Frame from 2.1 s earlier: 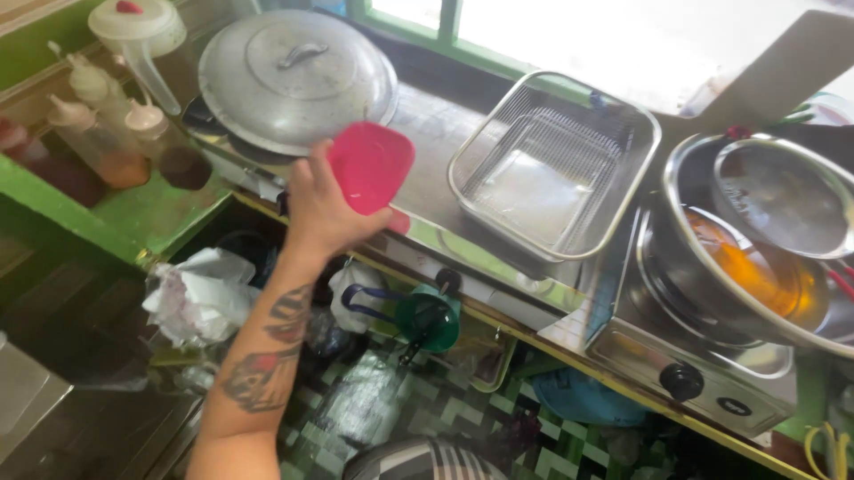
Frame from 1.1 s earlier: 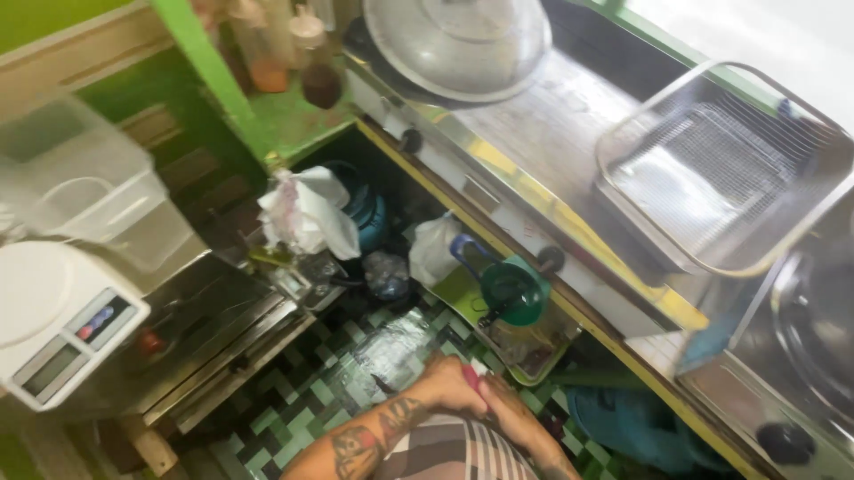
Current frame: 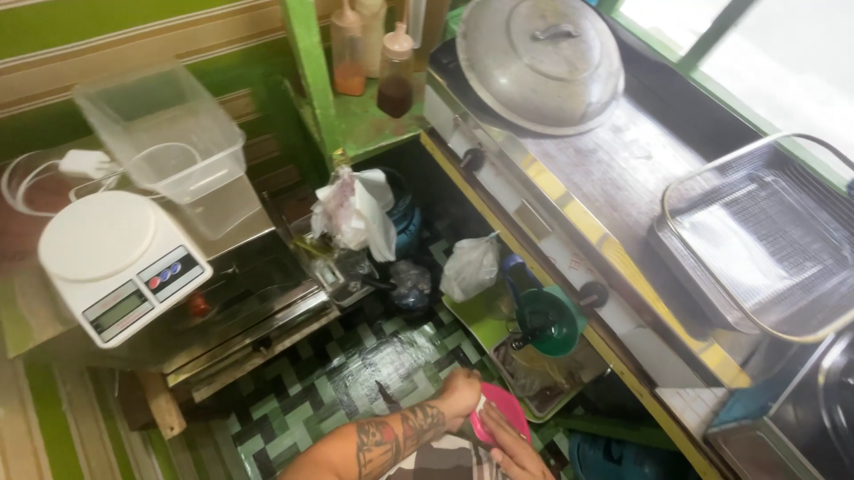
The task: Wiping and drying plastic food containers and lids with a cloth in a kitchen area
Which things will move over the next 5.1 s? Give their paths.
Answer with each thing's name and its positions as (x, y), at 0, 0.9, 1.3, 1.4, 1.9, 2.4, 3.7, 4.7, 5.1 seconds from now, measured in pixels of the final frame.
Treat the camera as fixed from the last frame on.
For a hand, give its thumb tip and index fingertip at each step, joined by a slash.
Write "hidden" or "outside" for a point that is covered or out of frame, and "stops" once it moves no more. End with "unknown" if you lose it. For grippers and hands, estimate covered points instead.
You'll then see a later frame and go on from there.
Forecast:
pink plastic lid: (502, 413) (569, 416) (594, 437) (612, 446) outside outside outside outside outside
small white wiping cloth: (480, 404) (625, 396) (638, 406) (654, 407) outside outside hidden outside outside
left hand: (477, 373)/(484, 389) (556, 370)/(566, 370) (574, 388)/(581, 392) (584, 391)/(591, 394) (635, 425)/(645, 424) (683, 447)/(687, 439) outside (685, 441)/outside outside
right hand: (490, 444)/(479, 409) (577, 428)/(605, 404) (561, 453)/(613, 413) (559, 456)/(622, 414) outside outside outside outside outside

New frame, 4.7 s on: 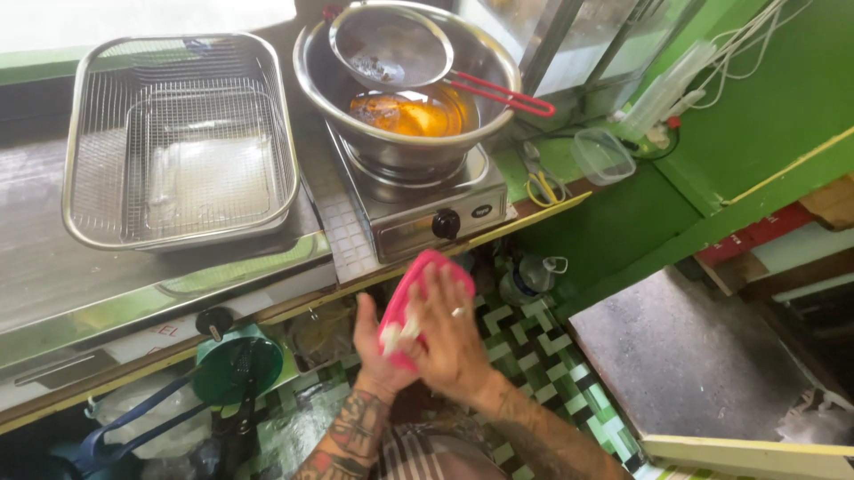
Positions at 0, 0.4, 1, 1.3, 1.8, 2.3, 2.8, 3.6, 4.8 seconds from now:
pink plastic lid: (416, 304) (414, 358) (407, 324) (407, 370) (407, 379) (405, 377) (405, 403) (422, 406) (626, 279)
small white wiping cloth: (399, 335) (408, 333) (389, 389) (403, 333) (402, 387) (407, 347) (428, 340) (448, 351) (624, 266)
left hand: (368, 296)/(423, 279) (402, 292)/(437, 272) (395, 282)/(412, 253) (414, 296)/(434, 259) (411, 333)/(418, 290) (390, 330)/(407, 280) (390, 363)/(387, 308) (412, 352)/(408, 334) (560, 277)/(546, 234)
right hand: (404, 343)/(411, 285) (408, 341)/(411, 294) (409, 440)/(403, 336) (404, 375)/(419, 290) (412, 421)/(406, 330) (407, 357)/(422, 313) (437, 339)/(425, 325) (432, 367)/(440, 315) (633, 314)/(645, 268)

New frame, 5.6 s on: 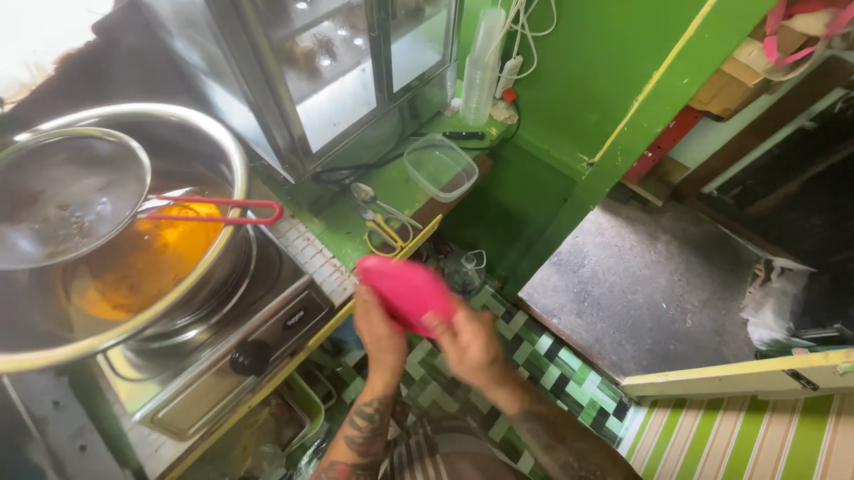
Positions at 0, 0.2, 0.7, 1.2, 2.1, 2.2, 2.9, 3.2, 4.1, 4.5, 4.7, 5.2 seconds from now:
pink plastic lid: (407, 293) (456, 270) (439, 161) (435, 171) (479, 308) (488, 313) (637, 395) (780, 449) (662, 429) (632, 392) (584, 380) (544, 387)
small white wiping cloth: (435, 219) (446, 191) (464, 144) (456, 156) hidden hidden hidden hidden (734, 464) hidden hidden hidden
clear plastic food container: (440, 167) (440, 167) hidden hidden hidden hidden (656, 446) (836, 473) (691, 459) (652, 411) (608, 397) (566, 393)
left hand: (362, 298)/(387, 301) (422, 275)/(429, 292) (428, 166)/(408, 167) (424, 174)/(404, 178) (446, 274)/(455, 282) (455, 280)/(466, 290) (657, 347)/(658, 381) (750, 387)/(751, 384) (691, 421)/(704, 403) (644, 443)/(670, 382) (617, 396)/(626, 368) (580, 361)/(581, 356)
right hand: (433, 321)/(433, 306) (500, 243)/(495, 240) (455, 147)/(454, 138) (451, 162)/(450, 158) (509, 289)/(501, 286) (539, 294)/(527, 309) outside/(717, 448) outside (731, 460)/(719, 450) (637, 422)/(676, 370) (584, 404)/(623, 359) (543, 391)/(556, 346)

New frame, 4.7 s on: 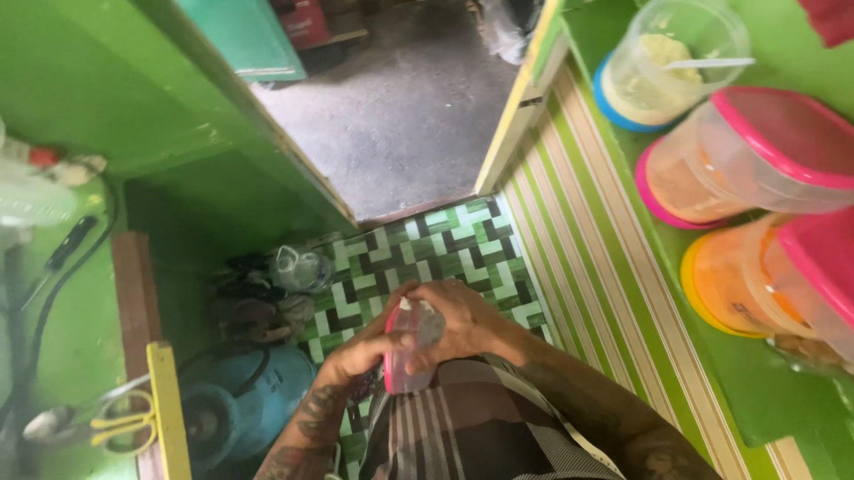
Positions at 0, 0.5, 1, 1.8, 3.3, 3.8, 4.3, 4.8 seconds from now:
pink plastic lid: (391, 349) (381, 375) (367, 396) outside outside (303, 418) (335, 324) (458, 163)
clear plastic food container: (415, 343) (398, 360) (383, 378) outside (342, 472) (327, 416) (355, 343) (470, 195)
left hand: (418, 337)/(418, 279) (380, 327)/(388, 302) (346, 360)/(372, 337) outside outside/(291, 468) outside/(284, 381) (352, 379)/(313, 353) (451, 216)/(432, 166)
right hand: (404, 374)/(396, 299) (376, 393)/(358, 332) (372, 404)/(365, 354) outside/(310, 449) (312, 369)/(308, 375) (344, 348)/(325, 367) (387, 292)/(368, 318) (484, 268)/(474, 265)

